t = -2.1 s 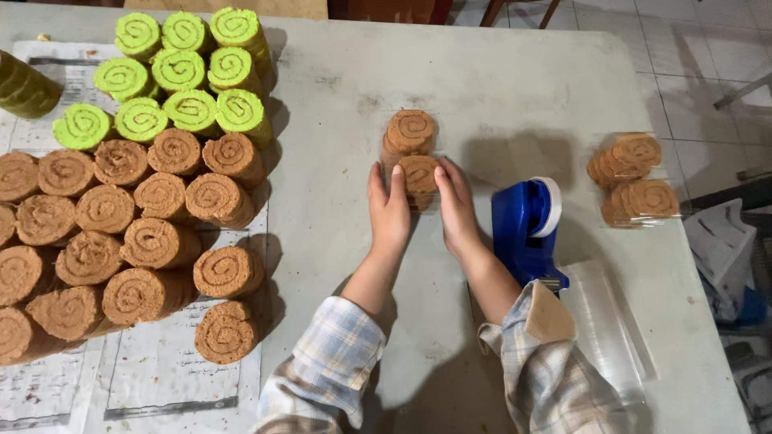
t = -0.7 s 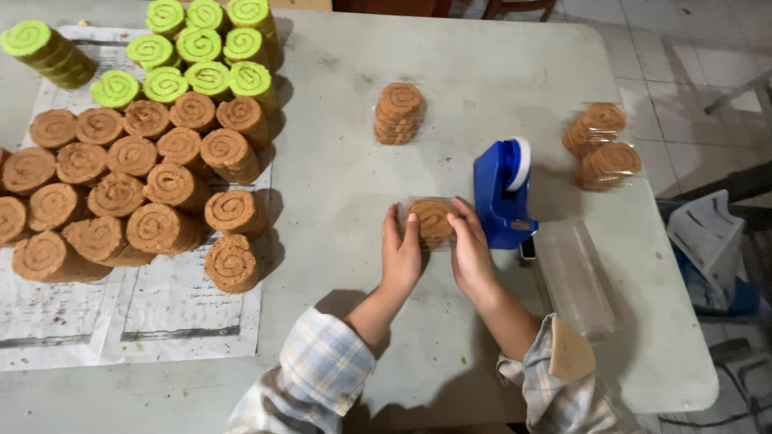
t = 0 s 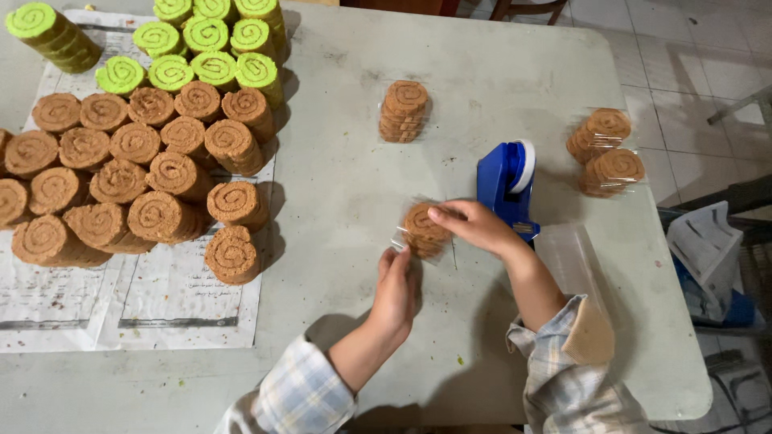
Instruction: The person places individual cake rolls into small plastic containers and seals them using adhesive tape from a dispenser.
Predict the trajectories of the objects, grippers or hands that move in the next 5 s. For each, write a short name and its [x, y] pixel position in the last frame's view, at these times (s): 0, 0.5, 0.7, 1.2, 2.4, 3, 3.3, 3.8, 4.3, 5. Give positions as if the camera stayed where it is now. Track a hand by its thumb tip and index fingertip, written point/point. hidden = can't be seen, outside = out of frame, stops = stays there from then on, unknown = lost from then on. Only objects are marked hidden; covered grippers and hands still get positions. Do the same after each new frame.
plastic-wrapped stack of brown cake rolls: [425, 228] [430, 226] [428, 230] [436, 238] [448, 258] [479, 261] [521, 270] [576, 266] [603, 224] [575, 201]
left hand: [409, 238]/[389, 243] [411, 229]/[396, 234] [418, 226]/[394, 232] [430, 233]/[405, 232] [467, 239]/[415, 238] [498, 245]/[459, 242] [527, 254]/[464, 243] [572, 278]/[489, 244] [542, 263]/[504, 185] [531, 239]/[487, 182]
right hand: [424, 212]/[430, 209] [420, 212]/[417, 209] [428, 211]/[424, 210] [438, 224]/[437, 207] [448, 248]/[438, 218] [490, 258]/[487, 229] [515, 276]/[518, 286] [569, 270]/[557, 275] [615, 226]/[591, 225] [603, 203]/[565, 197]

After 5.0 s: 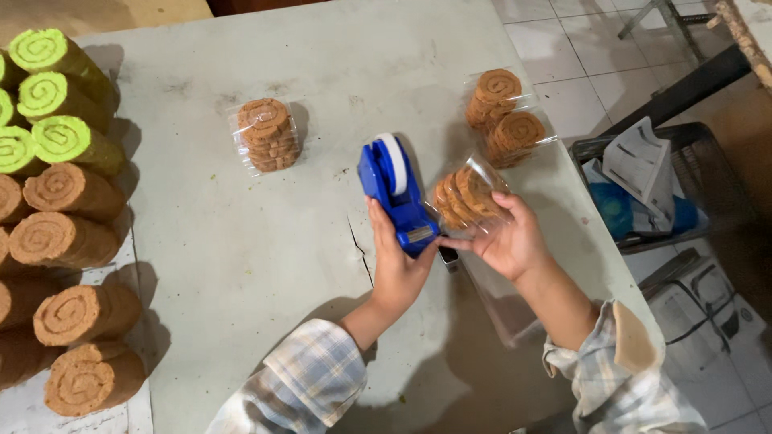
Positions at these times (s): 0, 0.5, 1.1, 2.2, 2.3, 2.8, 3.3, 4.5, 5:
plastic-wrapped stack of brown cake rolls: [467, 198] [442, 172] [451, 169] [447, 135] [445, 128] [440, 119] stops
blue tape dispenser: [396, 193] [383, 213] [383, 215] [384, 214] [384, 214] [383, 212] [382, 212] [404, 232] [410, 230]
left hand: [441, 244]/[372, 199] [428, 267]/[348, 211] [407, 250]/[348, 200] [399, 248]/[361, 206] [400, 248]/[361, 204] [409, 247]/[365, 206] [422, 273]/[347, 223] [434, 295]/[380, 240] [441, 286]/[385, 237]
right hand: [499, 190]/[464, 188] [440, 166]/[457, 146] [450, 170]/[485, 135] [432, 181]/[429, 168] [434, 174]/[432, 162] [416, 196]/[416, 179] [420, 249]/[413, 217] [452, 214]/[443, 186] [436, 178]/[429, 157]

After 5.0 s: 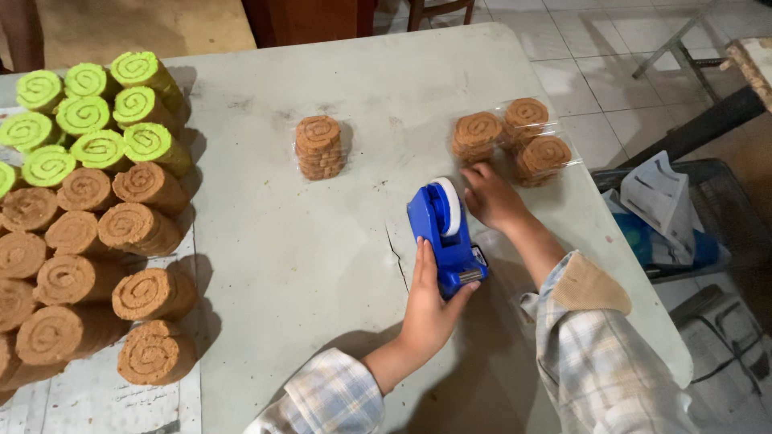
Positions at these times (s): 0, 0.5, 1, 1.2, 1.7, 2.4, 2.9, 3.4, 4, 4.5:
clear plastic wrapping sheet: hidden hidden hidden hidden [524, 279] [527, 285] [553, 334] [384, 384] [297, 350] [309, 334]
left hand: [477, 286]/[425, 240] [478, 284]/[426, 238] [474, 297]/[419, 243] [443, 298]/[393, 249] [354, 360]/[358, 355] [358, 374]/[359, 367] [365, 374]/[366, 367] [319, 405]/[378, 355] [259, 338]/[291, 317] [320, 374]/[346, 359]
right hand: [468, 192]/[461, 173] [466, 194]/[461, 173] [474, 214]/[473, 204] [478, 225]/[475, 210] [513, 333]/[533, 301] [538, 328]/[535, 320] [569, 320]/[573, 319] [405, 371]/[397, 350] [350, 354]/[338, 335] [319, 334]/[322, 329]

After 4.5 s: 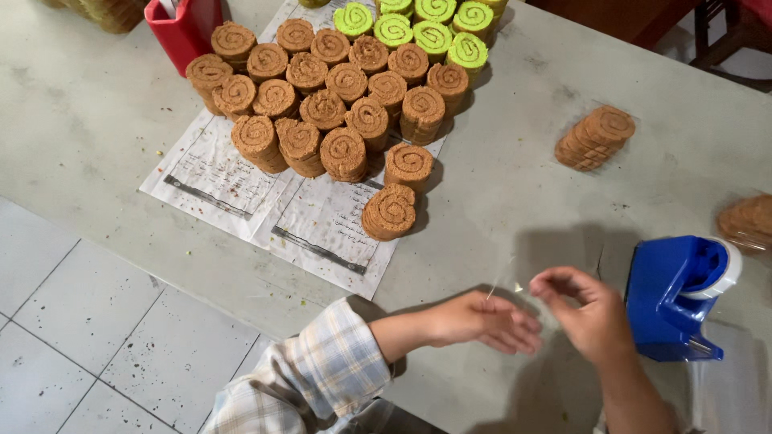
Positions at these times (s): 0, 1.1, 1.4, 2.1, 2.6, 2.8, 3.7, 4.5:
clear plastic wrapping sheet: [519, 283] [563, 281] [576, 268] [617, 260] [525, 288] [498, 277] [451, 296] [462, 285]
brown cake roll slice: [388, 211] [388, 211] [388, 211] [388, 211] [388, 211] [388, 211] [383, 211] [486, 263]
left hand: [515, 320]/[537, 326] [519, 340]/[524, 354] [492, 260]/[495, 314] [510, 357]/[506, 376] [499, 302]/[527, 252] [502, 293]/[524, 270] [459, 263]/[479, 261] [446, 244]/[482, 254]
right hand: [532, 289]/[534, 288] [620, 237]/[622, 234] [617, 259]/[614, 252] [651, 228]/[648, 231] [544, 261]/[537, 263] [519, 254]/[512, 252] [397, 238]/[374, 193] [501, 264]/[482, 230]

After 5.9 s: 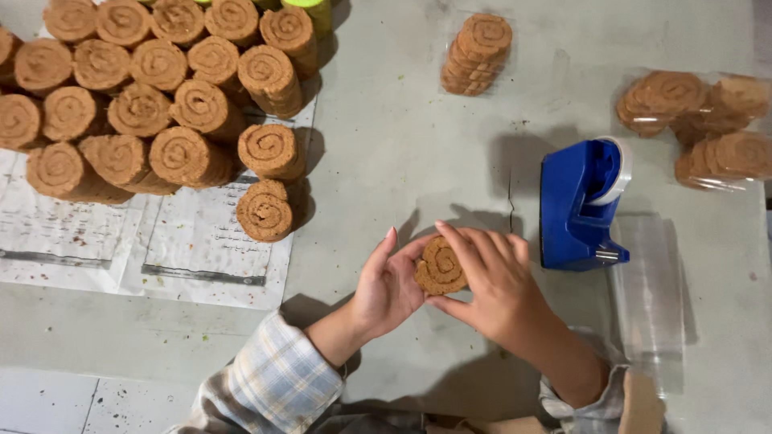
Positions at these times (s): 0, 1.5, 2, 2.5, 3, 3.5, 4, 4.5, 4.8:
clear plastic wrapping sheet: [428, 277] [447, 282] [451, 254] [456, 282] [454, 278] [440, 252] [473, 251] [466, 250] [457, 241]
brown cake roll slice: [442, 265] [452, 268] [460, 238] [459, 258] [456, 260] [438, 235] [473, 272] [466, 259] [463, 257]
left hand: [390, 228]/[449, 232] [400, 221]/[466, 244] [404, 193]/[468, 213] [408, 208]/[475, 230] [406, 206]/[468, 224] [390, 193]/[452, 203] [466, 302]/[483, 243] [470, 278]/[476, 222] [470, 277]/[470, 219]
right hand: [431, 305]/[441, 222] [453, 307]/[441, 230] [466, 310]/[473, 218] [461, 296]/[462, 219] [461, 295]/[458, 221] [455, 350]/[448, 289] [480, 283]/[488, 281] [483, 274]/[524, 226] [470, 272]/[468, 253]

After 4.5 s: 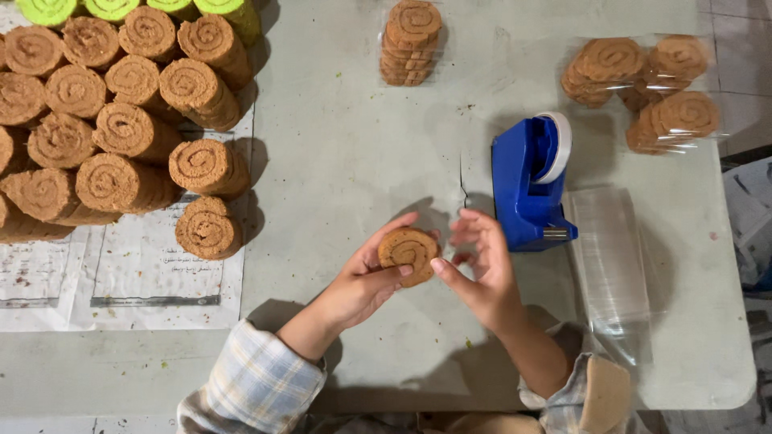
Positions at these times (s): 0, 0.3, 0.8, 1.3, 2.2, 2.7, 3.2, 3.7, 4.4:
clear plastic wrapping sheet: [408, 245] [402, 236] [420, 257] [421, 261] [403, 258] [400, 254] [403, 255] [414, 250] [417, 249]
brown cake roll slice: [408, 254] [409, 252] [433, 253] [422, 261] [403, 254] [409, 260] [416, 260] [392, 244] [406, 251]
left hand: [413, 274]/[416, 215] [413, 272]/[409, 212] [329, 232]/[411, 224] [426, 268]/[426, 248] [330, 219]/[417, 218] [337, 220]/[420, 223] [334, 221]/[420, 222] [305, 211]/[396, 200] [331, 223]/[409, 208]
right hand: [430, 267]/[467, 213] [420, 266]/[419, 247] [442, 251]/[441, 236] [429, 264]/[430, 247] [434, 266]/[441, 223] [390, 287]/[426, 229] [401, 283]/[434, 227] [468, 239]/[449, 215] [423, 249]/[422, 232]

